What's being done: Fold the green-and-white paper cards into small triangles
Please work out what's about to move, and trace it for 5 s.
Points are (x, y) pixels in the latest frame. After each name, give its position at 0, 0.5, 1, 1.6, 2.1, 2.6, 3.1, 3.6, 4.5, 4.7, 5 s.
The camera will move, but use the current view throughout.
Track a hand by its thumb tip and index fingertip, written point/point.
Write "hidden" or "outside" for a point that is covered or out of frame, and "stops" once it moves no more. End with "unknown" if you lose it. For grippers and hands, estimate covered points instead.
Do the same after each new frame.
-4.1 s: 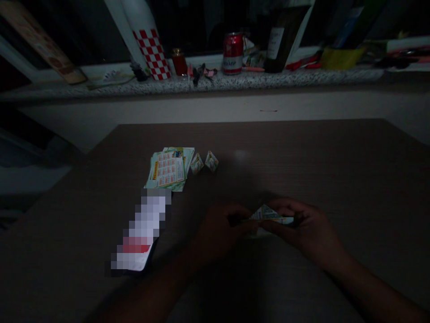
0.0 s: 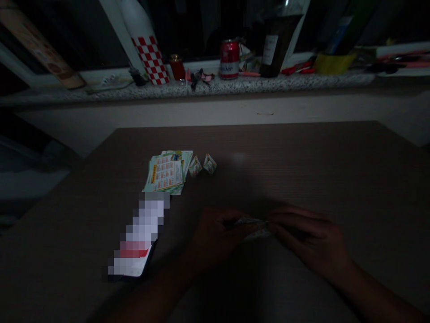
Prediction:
green-and-white paper card folded into a large triangle: (255, 229) (257, 231) (257, 238) (255, 235) (253, 229) (254, 231) (259, 218) (272, 216) (275, 220) (273, 221) (272, 224)
left hand: (257, 226)/(258, 228) (258, 229)/(254, 232) (261, 234)/(254, 237) (261, 236)/(257, 210) (257, 226)/(250, 206) (258, 230)/(251, 209) (253, 219)/(245, 200) (245, 214)/(243, 212) (257, 224)/(256, 231) (257, 223)/(253, 236) (255, 223)/(245, 242)
right hand: (270, 227)/(264, 225) (270, 226)/(275, 241) (270, 229)/(284, 252) (269, 228)/(281, 253) (268, 219)/(277, 248) (271, 220)/(273, 232) (276, 216)/(275, 223) (269, 221)/(264, 219) (268, 226)/(264, 230) (265, 228)/(261, 231) (267, 231)/(261, 230)

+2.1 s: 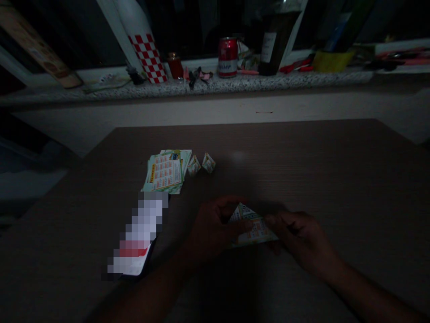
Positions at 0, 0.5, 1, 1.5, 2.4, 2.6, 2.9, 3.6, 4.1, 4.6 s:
green-and-white paper card folded into a large triangle: (251, 227) (252, 229) (258, 216) (270, 214) (273, 219) (272, 220) (271, 222) (272, 218) (270, 218) (260, 226)
left hand: (255, 225)/(248, 205) (256, 228)/(249, 208) (252, 218)/(244, 199) (244, 213)/(241, 211) (255, 223)/(254, 229) (256, 222)/(252, 235) (253, 222)/(244, 240) (247, 213)/(238, 231) (247, 212)/(237, 208) (265, 231)/(256, 222)
right hand: (267, 217)/(275, 246) (270, 218)/(271, 230) (274, 215)/(273, 221) (267, 219)/(263, 218) (266, 225)/(262, 228) (264, 226)/(260, 229) (265, 229)/(259, 228) (268, 222)/(261, 221) (291, 203)/(272, 211) (272, 225)/(265, 226)

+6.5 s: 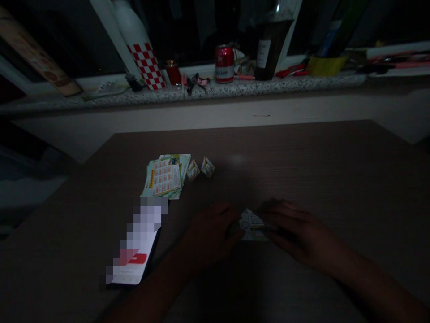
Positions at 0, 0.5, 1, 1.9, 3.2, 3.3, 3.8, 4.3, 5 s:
green-and-white paper card folded into a large triangle: (252, 226) (249, 227) (251, 233) (255, 220) (246, 223) (246, 225) (246, 223) (245, 221) (245, 220)
left hand: (242, 232)/(243, 224) (235, 222)/(236, 221) (239, 227)/(239, 227) (236, 218)/(237, 223) (234, 222)/(233, 229) (233, 224)/(231, 227) (238, 239)/(239, 234) (241, 231)/(241, 227) (239, 223)/(244, 211)
right hand: (268, 234)/(255, 222) (257, 221)/(247, 207) (259, 222)/(254, 216) (274, 205)/(267, 198) (266, 235)/(258, 236) (265, 236)/(259, 239) (265, 235)/(258, 237) (257, 235)/(253, 231) (258, 224)/(252, 219)

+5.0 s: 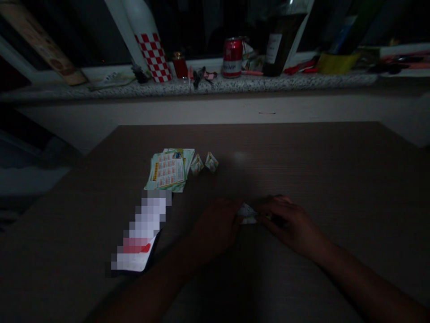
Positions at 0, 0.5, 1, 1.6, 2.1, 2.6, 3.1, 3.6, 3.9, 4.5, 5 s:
right hand: (260, 219)/(255, 214) (258, 216)/(255, 216) (259, 215)/(256, 218) (259, 215)/(256, 217) (258, 215)/(256, 217) (258, 215)/(256, 215) (257, 228)/(252, 225) (255, 236)/(243, 228) (257, 236)/(246, 229) (274, 232)/(265, 228) (270, 225)/(262, 219)

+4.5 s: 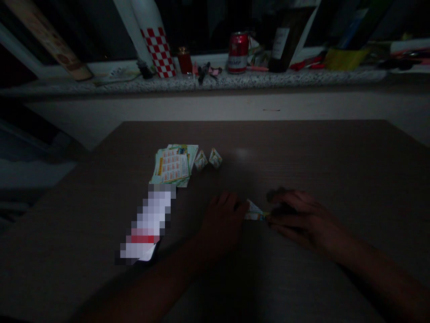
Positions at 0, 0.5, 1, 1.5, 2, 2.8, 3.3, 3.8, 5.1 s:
green-and-white paper card folded into a large triangle: (254, 212) (255, 210) (262, 217) hidden hidden (263, 216) (260, 219) (262, 218) (269, 232)
left hand: (239, 217)/(249, 205) (246, 214)/(251, 205) (259, 219)/(257, 220) (259, 223)/(259, 227) (260, 225)/(261, 228) (248, 218)/(246, 220) (253, 222)/(251, 227) (256, 222)/(249, 223) (256, 217)/(253, 226)
right hand: (276, 227)/(268, 223) (273, 219)/(265, 214) (275, 224)/(267, 217) (273, 224)/(272, 224) (274, 227)/(276, 227) (283, 220)/(281, 220) (270, 225)/(265, 221) (274, 224)/(267, 223) (270, 230)/(269, 238)

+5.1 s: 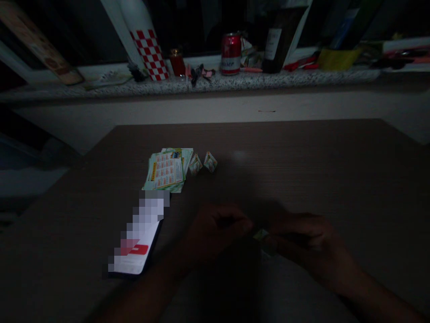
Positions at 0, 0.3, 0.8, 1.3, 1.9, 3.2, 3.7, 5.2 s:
green-and-white paper card folded into a large triangle: (265, 241) (272, 254) (265, 254) (269, 257) (267, 259) (267, 249) (258, 225) (256, 260)
left hand: (251, 225)/(248, 234) (260, 237)/(259, 241) (257, 234)/(258, 240) (259, 235)/(259, 241) (254, 240)/(257, 244) (259, 241)/(261, 236) (246, 222)/(244, 205) (259, 241)/(252, 252)
right hand: (266, 239)/(265, 248) (264, 240)/(267, 254) (261, 244)/(261, 252) (262, 242)/(265, 255) (261, 244)/(264, 257) (262, 239)/(262, 249) (263, 230)/(259, 225) (264, 232)/(260, 213)

